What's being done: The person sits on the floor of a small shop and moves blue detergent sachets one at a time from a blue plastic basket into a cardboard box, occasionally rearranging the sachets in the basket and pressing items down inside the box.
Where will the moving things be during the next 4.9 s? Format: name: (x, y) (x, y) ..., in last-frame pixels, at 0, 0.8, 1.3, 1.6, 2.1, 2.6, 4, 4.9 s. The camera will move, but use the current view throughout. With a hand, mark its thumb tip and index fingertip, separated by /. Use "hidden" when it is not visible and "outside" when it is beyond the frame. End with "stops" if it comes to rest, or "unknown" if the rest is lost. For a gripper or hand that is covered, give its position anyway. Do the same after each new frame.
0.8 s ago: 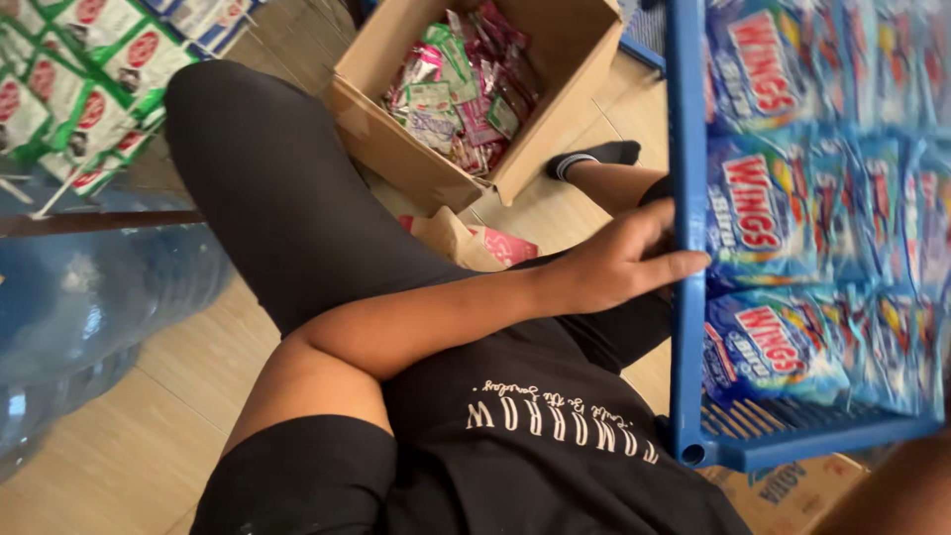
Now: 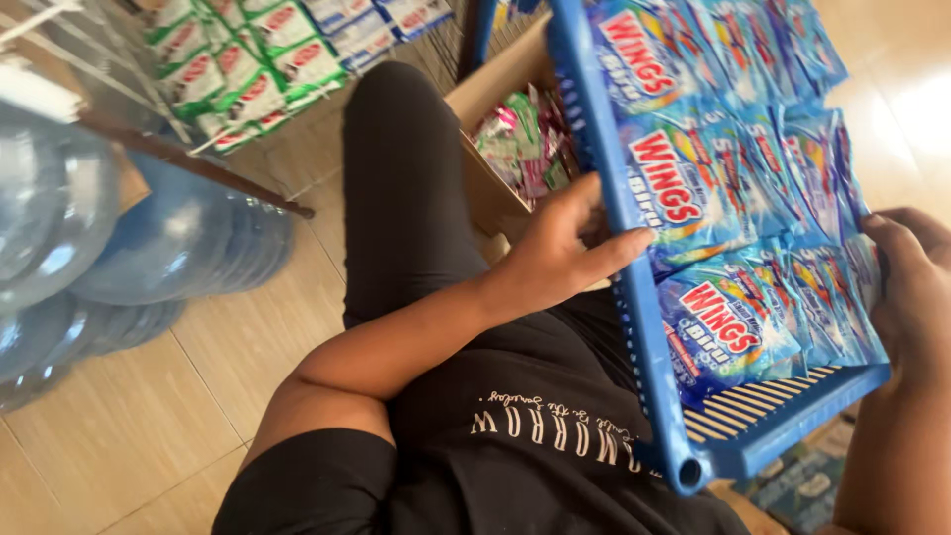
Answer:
blue plastic basket of Wings detergent sachets: (728, 223) outside outside outside outside outside outside hidden
left hand: (642, 245)/(641, 213) outside outside unknown

